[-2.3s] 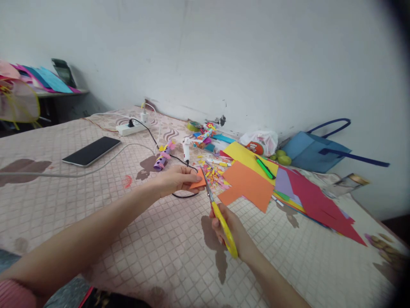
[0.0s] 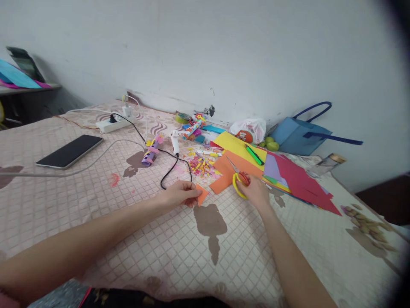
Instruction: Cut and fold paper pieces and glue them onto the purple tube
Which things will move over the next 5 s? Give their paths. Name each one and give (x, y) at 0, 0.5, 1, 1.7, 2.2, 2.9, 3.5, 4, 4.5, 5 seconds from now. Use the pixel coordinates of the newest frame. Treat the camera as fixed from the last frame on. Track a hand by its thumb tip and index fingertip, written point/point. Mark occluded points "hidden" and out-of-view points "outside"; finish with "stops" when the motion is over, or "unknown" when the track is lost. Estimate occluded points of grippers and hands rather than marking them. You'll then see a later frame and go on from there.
small orange paper piece: (201, 195) (203, 196) (202, 196) (207, 188) (207, 186) (202, 183) (201, 185) (198, 181) stops
left hand: (206, 193)/(199, 197) (207, 194)/(200, 198) (205, 193)/(199, 192) (201, 191)/(204, 187) (205, 188)/(201, 190) (202, 185)/(195, 188) (201, 186)/(195, 188) (198, 182)/(191, 184) (199, 183)/(193, 184) (199, 183)/(191, 178)
right hand: (239, 180)/(244, 179) (206, 195)/(206, 201) (208, 192)/(210, 199) (213, 194)/(211, 190) (209, 188)/(211, 192) (205, 186)/(207, 191) (203, 186)/(207, 192) (200, 183)/(204, 187) (201, 184)/(205, 188) (202, 185)/(206, 182)

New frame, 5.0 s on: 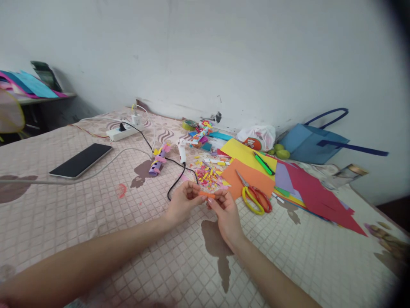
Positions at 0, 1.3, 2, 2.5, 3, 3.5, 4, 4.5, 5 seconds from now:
left hand: (208, 198)/(200, 191) (210, 202)/(205, 204) (206, 192)/(205, 203) (207, 194)/(202, 201) (210, 200)/(203, 202) (209, 203)/(203, 206) (211, 206)/(208, 207) (206, 191)/(202, 201) (209, 197)/(205, 199)
right hand: (211, 199)/(215, 195) (215, 195)/(212, 204) (213, 196)/(214, 206) (213, 197)/(213, 206) stops

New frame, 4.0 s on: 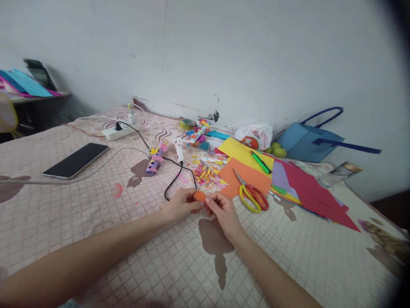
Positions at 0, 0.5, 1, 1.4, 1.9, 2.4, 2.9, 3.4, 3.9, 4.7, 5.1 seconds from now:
left hand: (207, 204)/(205, 205) (203, 190)/(199, 200) (205, 196)/(202, 197) (203, 202)/(200, 192) (198, 200)/(202, 194) (203, 198)/(201, 197) (206, 201)/(202, 200) (206, 198)/(201, 199) (205, 196)/(196, 198) (207, 199)/(201, 201) (207, 200)/(202, 201)
right hand: (207, 198)/(207, 206) (208, 198)/(208, 206) (207, 201)/(208, 207) (211, 199)/(211, 194) (214, 201)/(207, 194) (213, 202)/(210, 198) (212, 201)/(210, 199) (211, 198)/(213, 203) (209, 199)/(215, 197) (208, 200)/(211, 197) (209, 199)/(207, 203)

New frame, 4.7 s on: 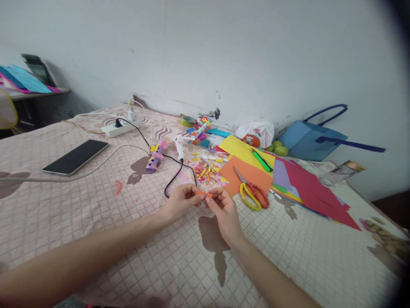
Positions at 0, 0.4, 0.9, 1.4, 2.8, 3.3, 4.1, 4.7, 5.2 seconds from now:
right hand: (208, 198)/(211, 194) (209, 196)/(207, 201) (209, 197)/(206, 201) (208, 198)/(207, 201) (208, 198)/(206, 201) (206, 199)/(206, 203) (206, 199)/(208, 204) (209, 197)/(208, 206) (207, 198)/(208, 207)

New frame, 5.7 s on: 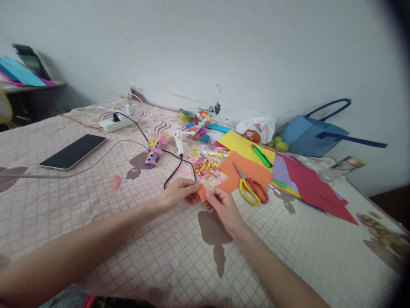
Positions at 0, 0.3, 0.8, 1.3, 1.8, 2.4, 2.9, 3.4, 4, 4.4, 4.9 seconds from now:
left hand: (204, 185)/(201, 197) (206, 190)/(199, 198) (211, 207)/(201, 210) (206, 190)/(202, 201) (204, 188)/(200, 200) (203, 186)/(203, 191) (203, 187)/(203, 191) (205, 193)/(206, 194) (203, 188)/(203, 191) (205, 195)/(204, 189) (204, 196)/(203, 187)
right hand: (207, 193)/(207, 202) (208, 192)/(207, 201) (208, 192)/(209, 200) (212, 188)/(212, 196) (210, 191)/(210, 195) (210, 192)/(211, 190) (210, 192)/(210, 191) (209, 194)/(209, 191) (210, 194)/(208, 193) (209, 195)/(211, 184) (210, 194)/(211, 189)

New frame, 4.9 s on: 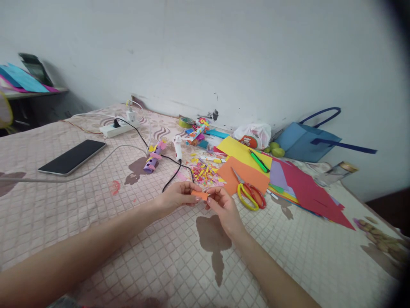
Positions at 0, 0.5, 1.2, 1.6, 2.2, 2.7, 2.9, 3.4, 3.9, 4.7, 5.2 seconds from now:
small orange paper piece: (201, 196) (200, 197) (199, 197) (201, 198) (203, 195) (201, 196) (200, 196) (200, 197) (198, 197) (197, 200) (197, 204)
left hand: (202, 201)/(201, 192) (202, 201)/(201, 192) (203, 202)/(201, 194) (202, 202)/(202, 194) (204, 203)/(201, 199) (204, 196)/(199, 198) (202, 191)/(199, 196) (201, 191)/(198, 194) (199, 190)/(196, 191) (201, 192)/(197, 193) (203, 197)/(200, 195)
right hand: (208, 199)/(209, 194) (210, 198)/(209, 195) (207, 198)/(205, 200) (207, 197)/(208, 205) (212, 193)/(207, 200) (210, 197)/(213, 189) (210, 199)/(210, 194) (209, 198)/(210, 195) (205, 202)/(203, 194) (204, 203)/(202, 201) (205, 203)/(202, 202)

